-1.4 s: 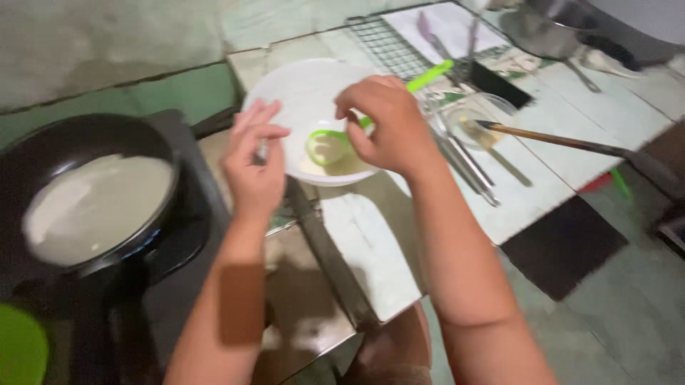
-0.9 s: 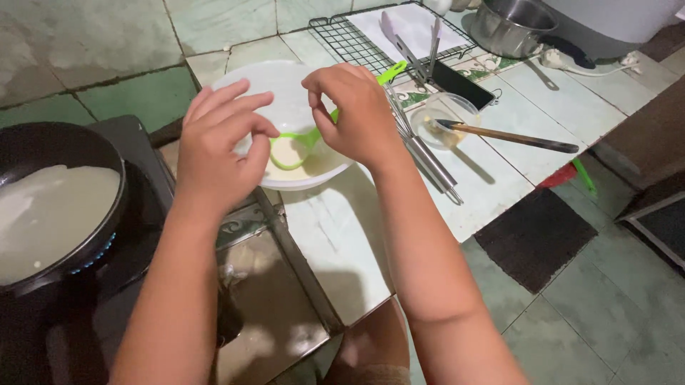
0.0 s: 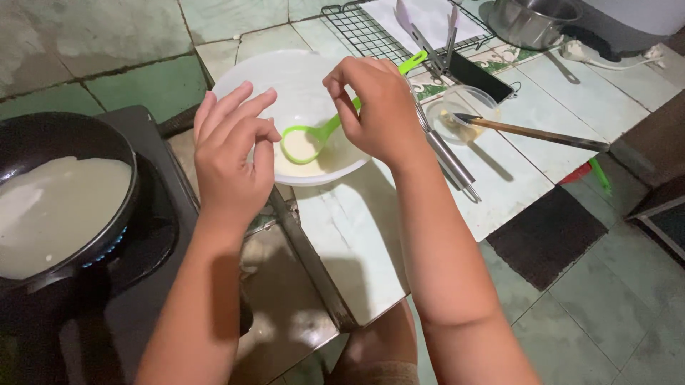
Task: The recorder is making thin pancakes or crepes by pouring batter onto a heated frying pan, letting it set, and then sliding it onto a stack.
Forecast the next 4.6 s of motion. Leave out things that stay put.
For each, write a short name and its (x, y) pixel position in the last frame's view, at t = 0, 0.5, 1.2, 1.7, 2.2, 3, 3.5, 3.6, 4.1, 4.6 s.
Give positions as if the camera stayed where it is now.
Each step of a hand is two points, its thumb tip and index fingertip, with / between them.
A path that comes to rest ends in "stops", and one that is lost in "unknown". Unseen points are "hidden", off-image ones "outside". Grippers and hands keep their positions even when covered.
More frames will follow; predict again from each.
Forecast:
left hand: (260, 134)/(269, 137) (259, 135)/(269, 138) (259, 136)/(266, 136) (264, 132)/(263, 132) (260, 130)/(258, 133) (257, 133)/(262, 115) (255, 132)/(261, 135) (255, 132)/(262, 134) (265, 130)/(268, 124) (273, 130)/(273, 121)

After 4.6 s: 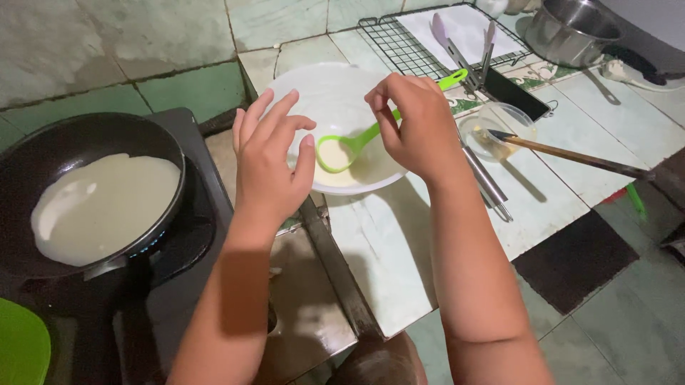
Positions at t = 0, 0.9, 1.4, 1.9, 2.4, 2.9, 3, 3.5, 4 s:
left hand: (310, 141)/(310, 132) (323, 145)/(319, 120) (318, 141)/(313, 113) (345, 121)/(336, 84) (342, 125)/(344, 94) (292, 142)/(290, 116) (289, 146)/(286, 121) (299, 152)/(289, 119) (299, 152)/(287, 119)
right hand: (381, 108)/(382, 104) (375, 105)/(374, 95) (379, 96)/(379, 87) (372, 99)/(372, 88) (365, 110)/(360, 106) (352, 103)/(345, 90) (363, 97)/(358, 85) (455, 65)/(494, 44) (384, 95)/(386, 77)

